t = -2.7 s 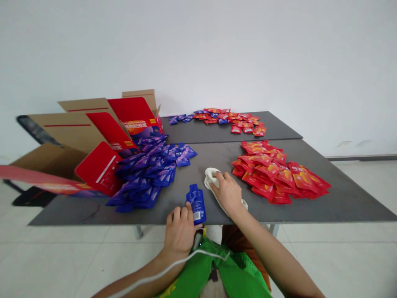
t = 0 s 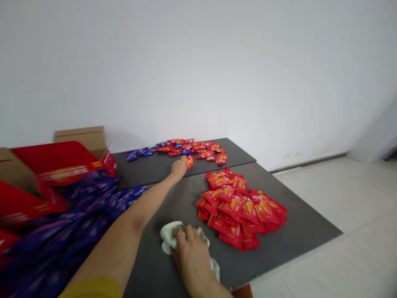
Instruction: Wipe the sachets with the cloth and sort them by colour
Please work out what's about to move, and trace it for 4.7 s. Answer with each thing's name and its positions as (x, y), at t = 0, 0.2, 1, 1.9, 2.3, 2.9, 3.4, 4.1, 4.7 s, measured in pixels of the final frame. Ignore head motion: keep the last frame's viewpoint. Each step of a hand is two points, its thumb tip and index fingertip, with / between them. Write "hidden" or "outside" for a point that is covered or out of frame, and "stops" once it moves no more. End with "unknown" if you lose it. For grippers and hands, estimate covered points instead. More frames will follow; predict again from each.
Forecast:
white cloth: (174, 235) (174, 237) (147, 264) (167, 244) (144, 260) (141, 282) (140, 279) (170, 251) (176, 256)
red sachet: (189, 161) (178, 177) (140, 282) (143, 263) outside (146, 288) outside (118, 259) (215, 185)
left hand: (186, 163)/(185, 159) (173, 176)/(175, 176) (147, 263)/(153, 252) (132, 272)/(133, 256) outside/(116, 279) outside/(101, 291) outside/(145, 286) (86, 290)/(96, 274) (214, 183)/(212, 177)
right hand: (178, 251)/(175, 238) (175, 244)/(177, 233) (142, 270)/(147, 253) (162, 229)/(167, 217) (136, 272)/(144, 247) outside/(143, 281) outside/(139, 276) (170, 267)/(174, 249) (171, 267)/(176, 249)

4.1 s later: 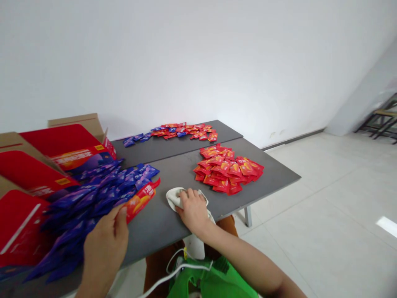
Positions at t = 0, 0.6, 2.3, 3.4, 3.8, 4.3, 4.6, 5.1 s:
white cloth: (177, 198) (182, 201) hidden (182, 199) (183, 198) (170, 199) (170, 192) (154, 220)
red sachet: (141, 199) (208, 152) hidden hidden hidden hidden hidden hidden
red sachet: hidden hidden (197, 137) (178, 171) (170, 174) (179, 229) (154, 206) (156, 198)
left hand: (124, 212)/(127, 209) (207, 149)/(205, 146) (196, 143)/(196, 141) (178, 183)/(180, 186) (184, 173)/(185, 165) (168, 235)/(178, 243) (160, 228)/(172, 208) (155, 241)/(165, 226)

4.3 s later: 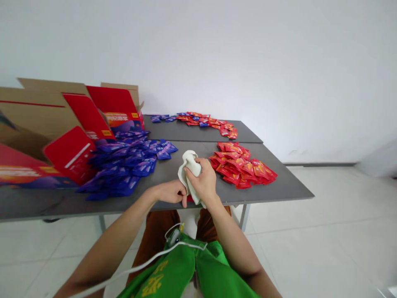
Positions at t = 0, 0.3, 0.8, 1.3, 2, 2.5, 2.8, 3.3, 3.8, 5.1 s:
white cloth: (190, 170) (190, 165) (171, 184) (166, 178) (180, 159) (180, 177) (170, 184) (178, 176) (165, 190) (191, 177)
red sachet: (189, 199) (172, 174) (174, 169) (175, 165) (172, 176) (169, 179) (179, 174) (166, 186) (180, 170) (178, 172)
left hand: (179, 200)/(186, 209) (173, 193)/(186, 181) (166, 202)/(176, 194) (165, 196)/(174, 191) (164, 195)/(173, 190) (170, 182)/(168, 175) (164, 182)/(164, 174) (158, 179)/(154, 175) (165, 179)/(168, 175) (168, 178)/(164, 173)
right hand: (189, 169)/(193, 162) (189, 163)/(193, 156) (169, 190)/(169, 180) (168, 181)/(166, 174) (178, 163)/(179, 159) (179, 173)/(179, 168) (169, 185)/(170, 180) (173, 178)/(177, 172) (160, 184)/(170, 177) (187, 161)/(191, 165)

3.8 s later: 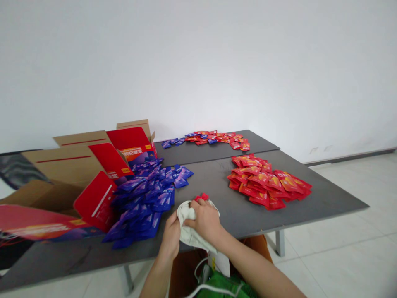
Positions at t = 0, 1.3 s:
white cloth: (189, 225) (213, 205)
right hand: (183, 219)/(191, 208) (206, 187)/(211, 190)

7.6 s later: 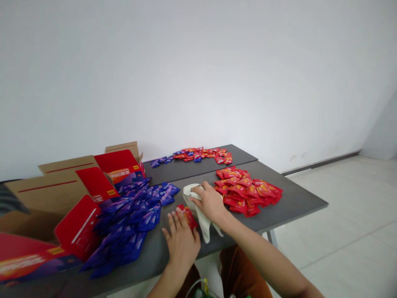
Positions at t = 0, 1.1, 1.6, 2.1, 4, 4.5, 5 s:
white cloth: (197, 205) (183, 243) (188, 226) (194, 234) hidden (193, 217) (204, 219)
left hand: (190, 229)/(182, 212) (181, 226)/(183, 222) unknown
right hand: (193, 198)/(194, 192) (177, 223)/(180, 216) (186, 216)/(189, 210) (195, 220)/(197, 215) unknown

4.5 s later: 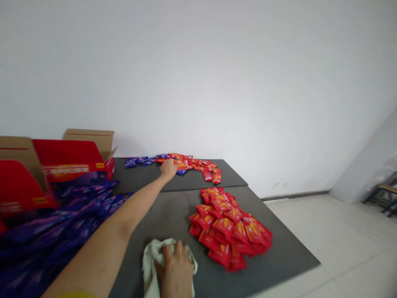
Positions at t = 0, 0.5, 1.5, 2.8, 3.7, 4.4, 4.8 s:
white cloth: (154, 261) (166, 285) (127, 293) (171, 249) (143, 245) (153, 265) (161, 282)
red sachet: (179, 166) hidden hidden (147, 254) (139, 274) (140, 262) (133, 251)
right hand: (159, 264)/(163, 253) (173, 248)/(180, 233) (128, 282)/(135, 263) (168, 233)/(169, 224) (134, 257)/(136, 241) unknown

